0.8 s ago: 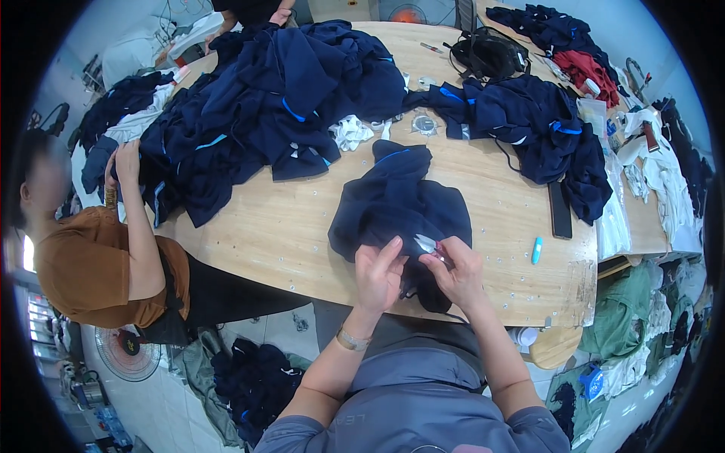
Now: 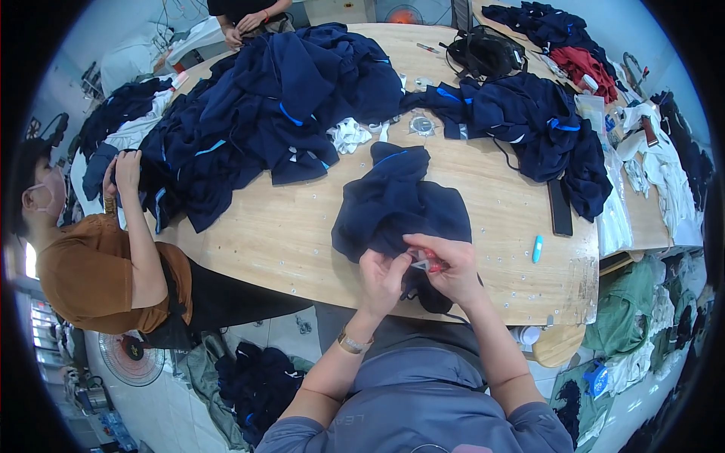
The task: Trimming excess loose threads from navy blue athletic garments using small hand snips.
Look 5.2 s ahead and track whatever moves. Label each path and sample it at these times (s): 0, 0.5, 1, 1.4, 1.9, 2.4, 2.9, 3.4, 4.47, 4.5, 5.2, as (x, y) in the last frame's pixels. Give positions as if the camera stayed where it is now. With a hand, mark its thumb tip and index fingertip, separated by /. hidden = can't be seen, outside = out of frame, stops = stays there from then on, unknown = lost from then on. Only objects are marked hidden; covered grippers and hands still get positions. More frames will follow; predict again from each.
small red thread snips: (428, 262) (443, 271) (427, 255) (427, 256) (424, 254) (438, 241) (414, 260) (421, 252) (433, 246) (430, 246) (447, 223)
left hand: (406, 257)/(407, 238) (392, 246)/(402, 234) (388, 240)/(403, 234) (386, 241)/(401, 235) (390, 243)/(399, 237) (382, 239)/(399, 228) (394, 243)/(394, 238) (390, 240)/(396, 231) (383, 232)/(395, 228) (383, 232)/(395, 227) (389, 234)/(397, 222)
right hand: (419, 255)/(412, 240) (420, 269)/(426, 261) (413, 266)/(437, 262) (411, 269)/(437, 264) (411, 266)/(437, 261) (413, 235)/(422, 227) (422, 253)/(418, 235) (423, 250)/(423, 235) (420, 258)/(440, 253) (420, 258)/(441, 253) (435, 231)/(443, 236)

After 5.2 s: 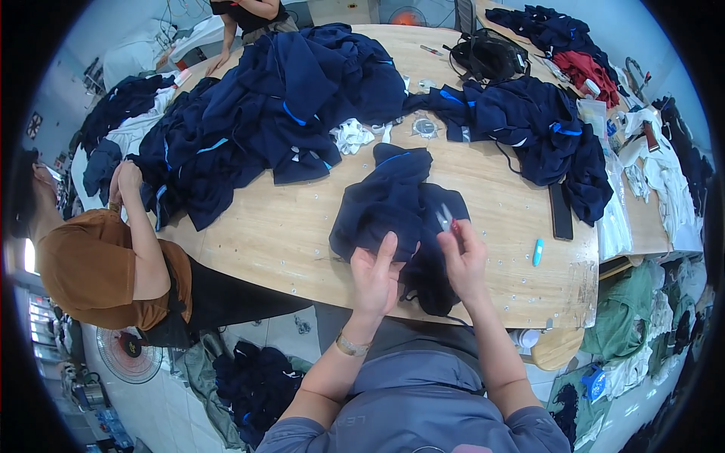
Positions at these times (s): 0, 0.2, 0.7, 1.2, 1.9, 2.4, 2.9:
small red thread snips: (449, 224) (437, 238) (417, 256) (437, 239) (432, 247) (430, 246) (436, 237)
right hand: (437, 232)/(444, 238) (421, 240)/(424, 220) (429, 251)/(423, 235) (425, 247)/(428, 231) (419, 255)/(439, 253) (416, 256)/(439, 255) (423, 246)/(443, 249)

